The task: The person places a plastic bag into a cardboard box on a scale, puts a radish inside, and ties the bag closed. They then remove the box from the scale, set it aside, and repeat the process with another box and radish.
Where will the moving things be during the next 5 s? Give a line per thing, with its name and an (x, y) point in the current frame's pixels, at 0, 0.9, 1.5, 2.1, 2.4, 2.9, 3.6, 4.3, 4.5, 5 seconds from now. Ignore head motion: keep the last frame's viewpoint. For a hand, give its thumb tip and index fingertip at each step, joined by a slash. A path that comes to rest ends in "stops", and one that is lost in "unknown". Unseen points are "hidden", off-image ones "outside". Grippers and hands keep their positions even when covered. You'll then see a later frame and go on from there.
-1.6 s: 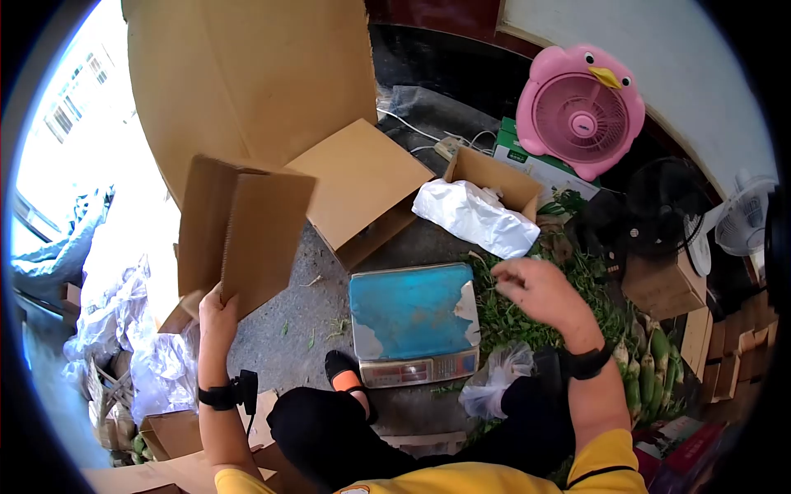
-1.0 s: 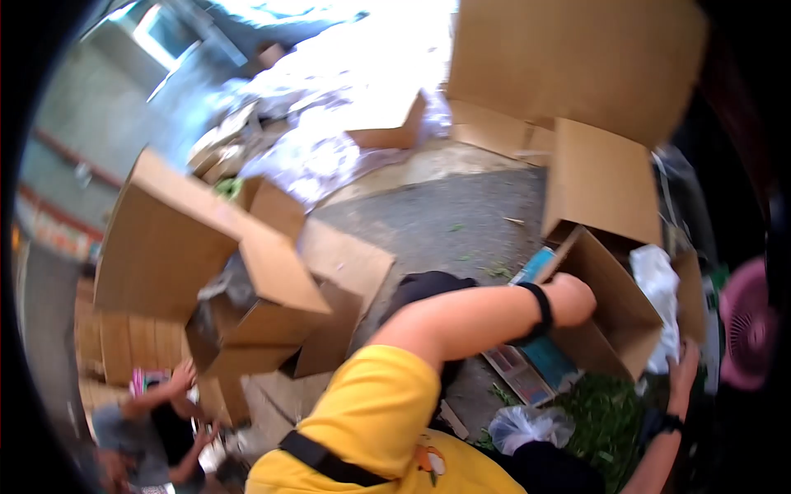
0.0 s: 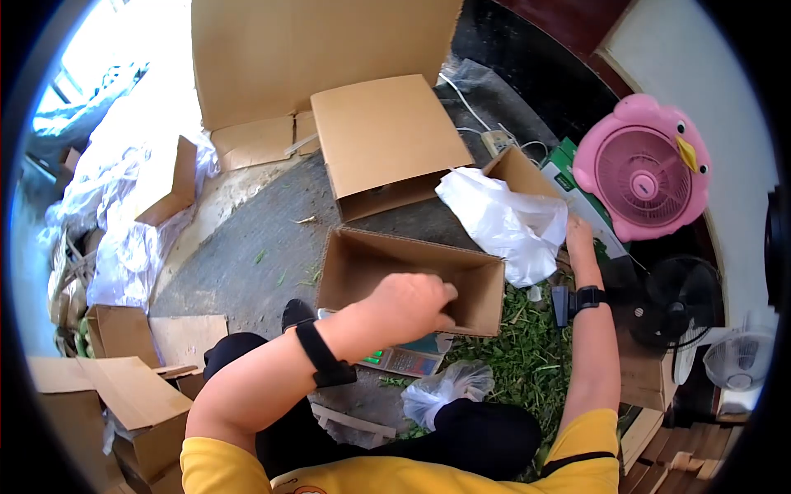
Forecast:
open brown cardboard box: (412, 274) (393, 276) stops
translucent white plastic bag: (501, 222) (502, 208) (502, 144) (417, 312) (404, 361) (383, 385) (385, 369) (425, 354) (442, 337) (431, 299)
left hand: (437, 323)/(438, 302) (547, 179)/(562, 180) (476, 153)/(512, 150) (264, 382)/(288, 387) (265, 407)/(284, 408) (251, 395)/(271, 397) (432, 414)/(438, 398) (386, 362)/(390, 368) (393, 384)/(380, 350) (292, 321)/(250, 272)
right hand: (564, 211)/(559, 215) (502, 204)/(499, 199) (548, 183)/(535, 183) (510, 336)/(501, 321) (523, 393)/(501, 366) (514, 381)/(502, 381) (436, 407)/(456, 409) (438, 384)/(441, 370) (507, 323)/(491, 308) (579, 261)/(539, 268)

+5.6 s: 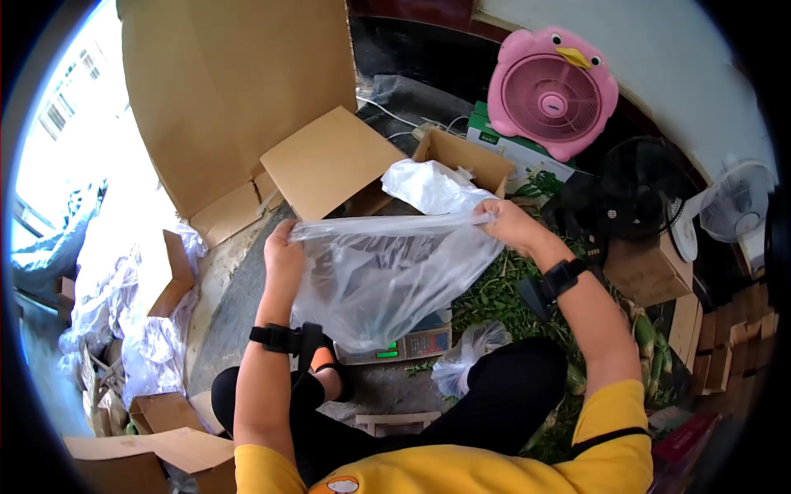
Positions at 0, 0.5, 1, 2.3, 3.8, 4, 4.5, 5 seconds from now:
translucent white plastic bag: (383, 272) (386, 257) (394, 259) (371, 267) (383, 266) stops
green radish with long root: hidden hidden hidden (554, 367) (566, 333) (568, 331) (575, 286) (580, 255)
left hand: (294, 237)/(300, 220) (308, 233)/(308, 234) (339, 309)/(344, 261) (290, 312)/(287, 302) (293, 313)/(290, 303) (295, 312)/(291, 302) (481, 274)/(486, 256) (560, 267)/(560, 259)
right hand: (477, 231)/(468, 222) (454, 219)/(452, 219) (470, 277)/(471, 240) (547, 370)/(548, 369) (581, 317)/(583, 315) (597, 314)/(596, 317) (633, 270)/(625, 276) (608, 233)/(603, 245)

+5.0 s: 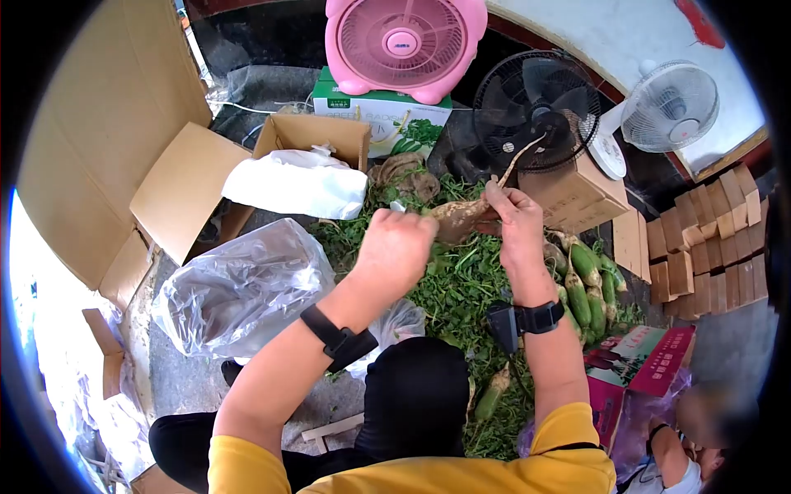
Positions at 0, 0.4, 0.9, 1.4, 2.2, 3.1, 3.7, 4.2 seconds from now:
translucent white plastic bag: (243, 287) (243, 287) (243, 287) (255, 309) (249, 320) (269, 297) (244, 290) (224, 296)
green radish with long root: (451, 220) (450, 221) (236, 195) (106, 307) (190, 317) (184, 340) stops
left hand: (430, 241)/(426, 231) (368, 301)/(375, 268) (187, 320)/(178, 301) (197, 331)/(180, 290) (198, 335)/(167, 291) (169, 302)/(169, 297) (144, 305)/(160, 309) (127, 306)/(131, 279)
right hand: (490, 180)/(487, 196) (493, 180)/(491, 181) (358, 11)/(321, 13) (117, 297)/(138, 303) (216, 297)/(221, 296) (310, 261)/(323, 254) (266, 185)/(268, 185) (255, 153)/(255, 163)

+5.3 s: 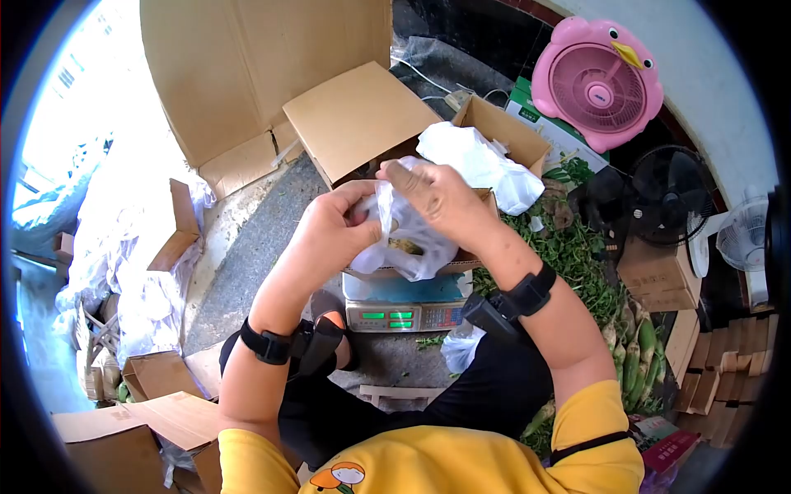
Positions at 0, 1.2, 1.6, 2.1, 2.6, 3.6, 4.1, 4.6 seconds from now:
open brown cardboard box: (414, 241) (414, 241) (414, 241) (414, 241) (412, 233) (222, 237) (117, 433) outside
translucent white plastic bag: (403, 235) (428, 236) (430, 235) (425, 237) (439, 241) (188, 213) hidden hidden
left hand: (383, 218)/(380, 197) (373, 230)/(368, 233) (435, 214)/(444, 223) (379, 237)/(376, 248) (435, 250)/(413, 254) (182, 304)/(185, 288) unknown
right hand: (389, 167)/(391, 196) (490, 243)/(480, 246) (439, 227)/(422, 202) (475, 245)/(462, 246) (475, 240)/(467, 231) (489, 172)/(481, 165) (450, 179)/(444, 180) (443, 190)/(434, 191)

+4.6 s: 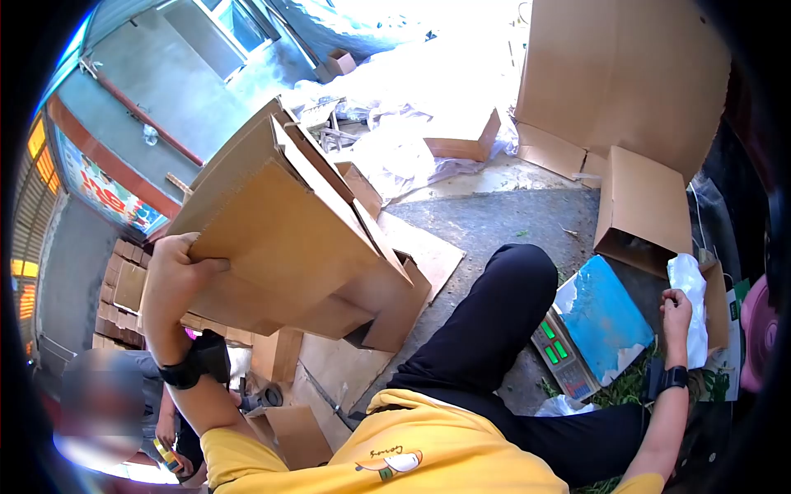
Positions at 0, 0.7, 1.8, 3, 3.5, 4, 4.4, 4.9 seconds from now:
open brown cardboard box: (278, 241) (264, 217) stops
narrow brown cardboard box: (463, 133) (463, 133) (462, 135) (472, 158) (613, 206) (623, 290) (628, 296) (640, 292)
left hand: (221, 266)/(222, 251) (422, 210)/(420, 193) (482, 160)/(475, 142) (511, 161)/(504, 165) (641, 256)/(628, 247) (637, 368)/(646, 342) (619, 357)/(648, 336) (651, 341)/(659, 331)
right hand: (668, 297)/(664, 292) (660, 299)/(657, 297) (639, 318)/(639, 320) (640, 313)/(641, 313) (666, 322)/(667, 318) (702, 355)/(704, 351) (682, 339)/(695, 336) (689, 343)/(693, 350)

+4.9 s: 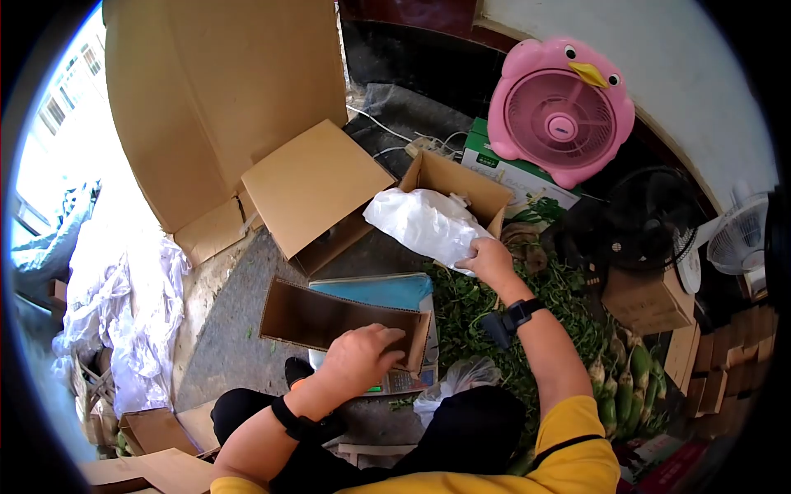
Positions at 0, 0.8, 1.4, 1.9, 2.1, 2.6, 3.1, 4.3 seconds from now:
narrow brown cardboard box: (342, 322) (367, 324) stops
translucent white plastic bag: (429, 226) (460, 210) (441, 185) (364, 165) (347, 228) (395, 371) (358, 430) (393, 484)
left hand: (399, 354)/(401, 331) (466, 183)/(469, 158) (448, 157)/(465, 147) (326, 195)/(335, 175) (291, 296)/(263, 200) (315, 440)/(313, 432) (303, 447)/(303, 441) (375, 456)/(377, 450)
right hand: (463, 256)/(475, 254) (492, 165)/(487, 168) (445, 198)/(445, 192) (465, 181)/(466, 171) (491, 187)/(483, 180) (532, 270)/(507, 291) (436, 394)/(446, 421) (424, 460)/(414, 444)

